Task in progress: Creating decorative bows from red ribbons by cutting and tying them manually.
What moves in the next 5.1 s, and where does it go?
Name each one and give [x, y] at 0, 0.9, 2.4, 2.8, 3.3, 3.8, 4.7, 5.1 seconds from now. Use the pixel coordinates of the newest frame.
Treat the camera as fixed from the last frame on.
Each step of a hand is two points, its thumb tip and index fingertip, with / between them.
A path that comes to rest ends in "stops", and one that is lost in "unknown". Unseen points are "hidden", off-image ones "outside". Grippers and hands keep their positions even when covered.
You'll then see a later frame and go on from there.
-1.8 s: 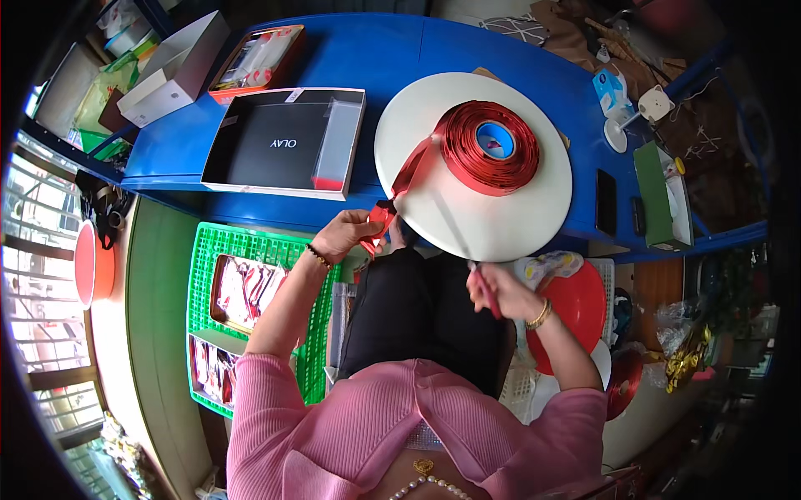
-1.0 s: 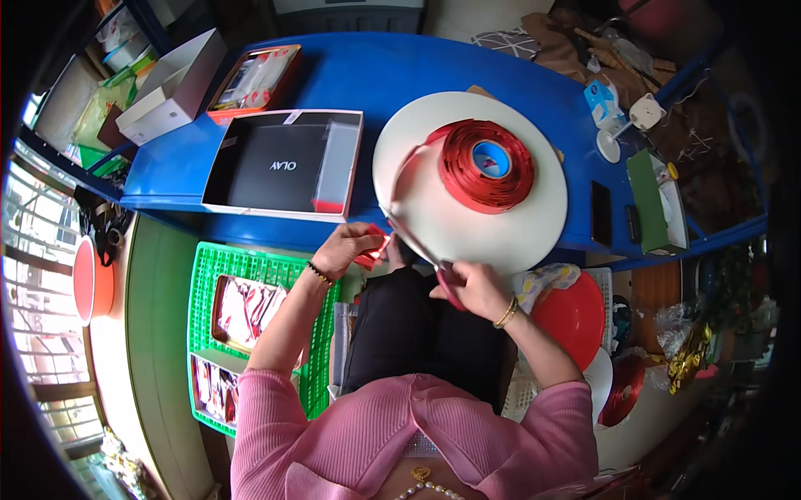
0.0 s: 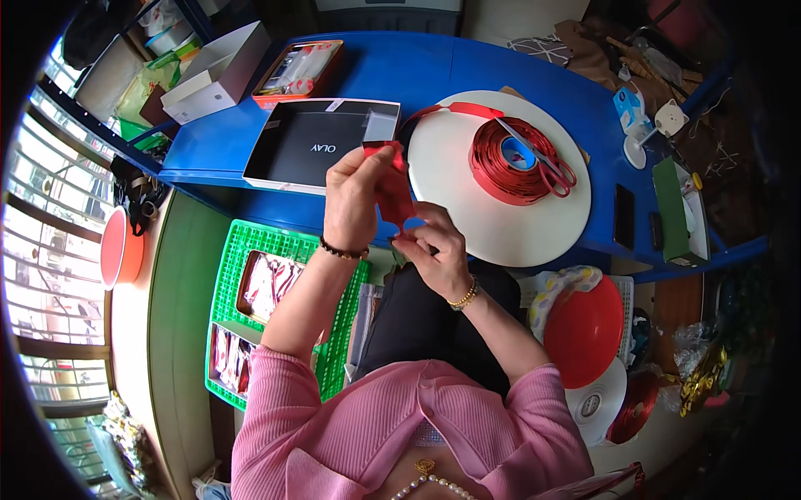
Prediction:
length of red ribbon: [393, 187] [385, 187] [295, 171] [378, 206] [288, 165] [373, 203] [344, 189] [369, 203]
left hand: [384, 152]/[396, 156] [402, 175]/[409, 201] [256, 121]/[288, 128] [398, 231]/[401, 216] [270, 137]/[295, 141] [386, 195]/[399, 201] [331, 177]/[366, 191] [380, 194]/[398, 202]
right hand: [399, 242]/[409, 233] [395, 254]/[417, 201] [381, 279]/[380, 265] [390, 215]/[381, 194] [390, 276]/[384, 271] [409, 240]/[396, 187] [410, 250]/[409, 244] [391, 261]/[390, 226]

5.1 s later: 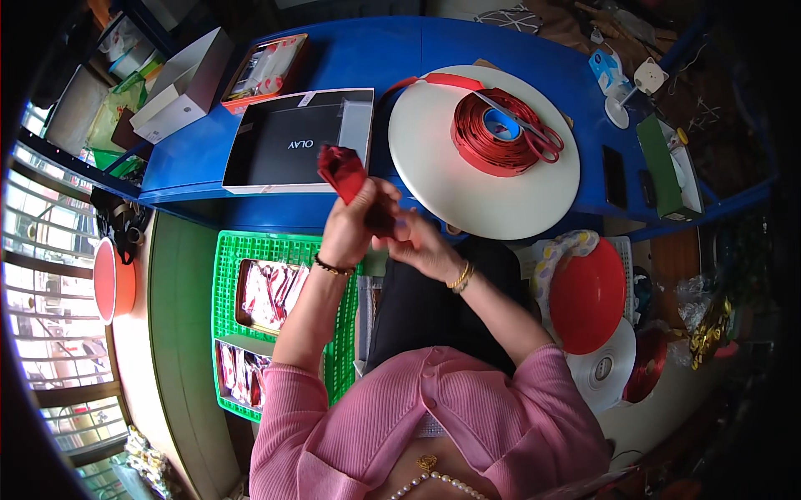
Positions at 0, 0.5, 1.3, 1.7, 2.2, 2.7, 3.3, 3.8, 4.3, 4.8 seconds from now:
length of red ribbon: [358, 191] [407, 225] [435, 298] [428, 310] [427, 313] [425, 300] [419, 297] [416, 290] [415, 302] [413, 262]
left hand: [368, 180]/[388, 187] [418, 231]/[435, 219] [441, 296]/[450, 315] [434, 302]/[442, 302] [436, 311]/[445, 313] [433, 298]/[442, 301] [426, 287]/[431, 278] [424, 282]/[432, 278] [430, 287]/[435, 287] [415, 268]/[413, 257]
right hand: [388, 248]/[382, 212] [470, 188]/[425, 203] [432, 276]/[430, 261] [431, 289]/[445, 253] [428, 303]/[423, 292] [434, 281]/[435, 270] [431, 288]/[432, 286] [434, 262]/[443, 259] [427, 270]/[422, 264] [417, 252]/[426, 245]

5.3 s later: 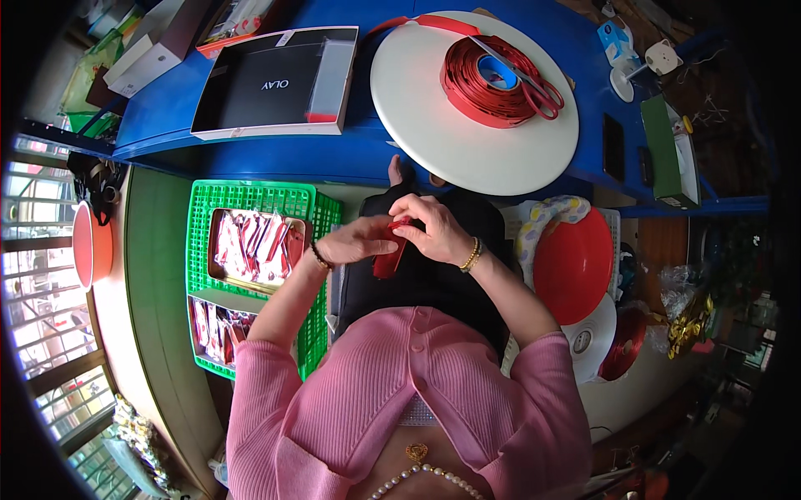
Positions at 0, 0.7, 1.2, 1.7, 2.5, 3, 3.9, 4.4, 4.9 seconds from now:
length of red ribbon: [390, 247] [401, 261] [391, 254] [379, 225] [387, 213] [388, 209] [408, 187] [415, 197] [427, 190]
small clear plastic bag: hidden hidden hidden hidden hidden hidden hidden [325, 78] [307, 76]
left hand: [396, 247]/[407, 228] [408, 248]/[415, 249] [395, 238]/[403, 240] [376, 198]/[387, 201] [378, 190]/[388, 185] [369, 180]/[379, 179] [314, 99]/[306, 99] [306, 88]/[303, 88] [296, 73]/[291, 85]
right hand: [398, 229]/[399, 213] [405, 233]/[400, 225] [408, 233]/[415, 208] [393, 246]/[391, 250] [396, 223]/[395, 231] [386, 235]/[397, 219] [413, 212]/[421, 208] [422, 219]/[430, 218] [432, 211]/[441, 211]

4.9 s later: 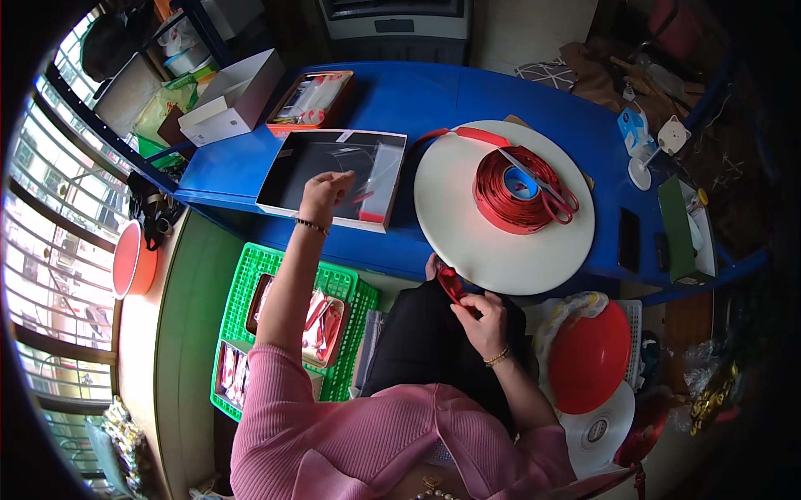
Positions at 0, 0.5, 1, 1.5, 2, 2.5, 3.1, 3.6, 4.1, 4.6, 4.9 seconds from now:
length of red ribbon: [453, 287] [422, 211] [377, 151] [365, 164] [404, 272] [415, 274] [411, 300] [405, 289] [404, 294] [407, 304] [414, 305]
small clear plastic bag: [360, 177] [374, 180] [374, 195] [294, 200] [378, 241] [400, 250] [384, 269] [399, 281] [403, 292] [407, 305] [414, 307]
left hand: [352, 174]/[347, 184] [365, 187]/[367, 192] [362, 192]/[363, 197] [292, 215]/[298, 221] [353, 234]/[357, 247] [400, 267]/[403, 268] [392, 257]/[402, 255] [417, 283]/[435, 280] [410, 288]/[426, 289] [402, 289]/[420, 292] [410, 289]/[427, 295]
right hand: [456, 306]/[463, 307] [421, 221]/[423, 224] [371, 148]/[373, 155] [361, 170]/[366, 173] [419, 292]/[425, 287] [425, 293]/[431, 291] [421, 334]/[426, 301] [427, 318]/[419, 307] [421, 314]/[419, 308] [433, 332]/[435, 316] [448, 326]/[447, 320]

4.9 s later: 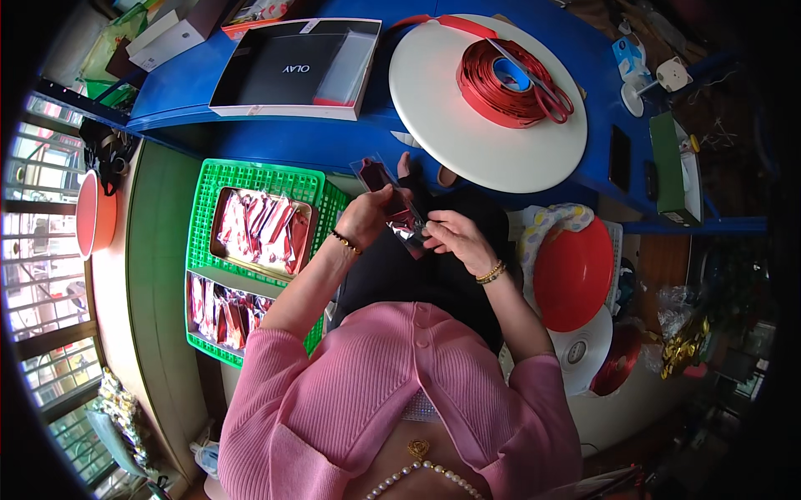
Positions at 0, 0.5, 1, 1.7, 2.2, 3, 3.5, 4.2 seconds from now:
length of red ribbon: [392, 203] [411, 193] [408, 207] [409, 208] [421, 207] [392, 215] stops
small clear plastic bag: [392, 205] [411, 195] [408, 209] [409, 213] [420, 210] [392, 221] [390, 222] [391, 213]
left hand: [387, 185]/[406, 192] [407, 218]/[410, 228] [403, 232]/[400, 238] [399, 231]/[401, 236] [404, 229]/[403, 234] [377, 243]/[375, 250] [378, 243]/[375, 249] [377, 246]/[377, 240]
right hand: [431, 225]/[429, 220] [413, 235]/[413, 241] [406, 259]/[415, 247] [447, 257]/[456, 250] [434, 251]/[442, 253] [566, 275]/[564, 275] [559, 283]/[553, 284] [406, 258]/[393, 247]

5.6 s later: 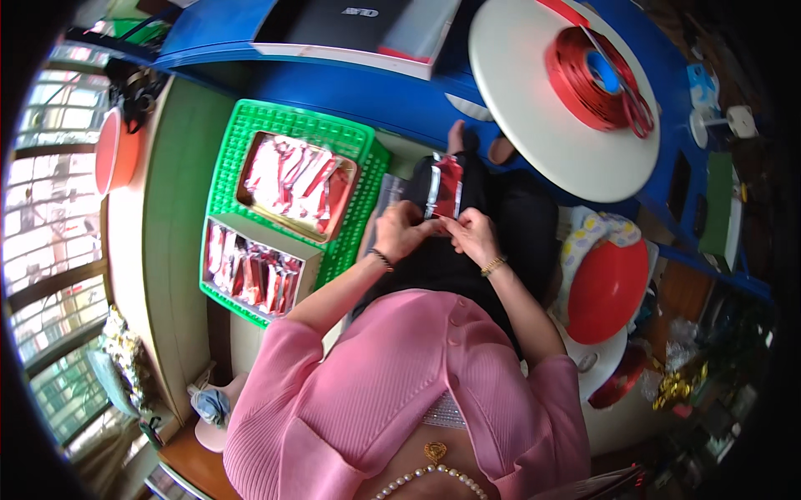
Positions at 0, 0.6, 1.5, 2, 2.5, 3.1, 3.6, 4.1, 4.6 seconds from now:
red-handled scissors: [623, 86] [623, 86] [618, 86] [620, 95] [615, 102] [597, 79] [604, 83] [609, 93] [589, 130]
roll of red ribbon: [593, 79] [593, 79] [593, 79] [593, 79] [576, 88] [606, 74] [596, 74] [587, 73] [633, 57]
round white turntable: [564, 95] [564, 95] [564, 95] [564, 95] [552, 104] [579, 93] [570, 91] [563, 91] [592, 81]
length of red ribbon: [446, 187] [309, 167] hidden hidden hidden hidden hidden hidden hidden
small clear plastic bag: [446, 189] [309, 167] hidden hidden hidden hidden hidden hidden hidden
left hand: [437, 222]/[414, 221] [324, 195]/[304, 178] [529, 9]/outside [510, 65]/[507, 65] [330, 279]/[328, 273] [527, 31]/outside outside outside [420, 153]/[436, 138]
right hand: [444, 219]/[458, 230] [475, 222]/[478, 225] [633, 119]/[639, 110] [639, 128]/[643, 125] [614, 131]/[624, 125] [601, 107]/[615, 100] [602, 112]/[617, 103] [601, 116]/[614, 113] [556, 137]/[556, 144]

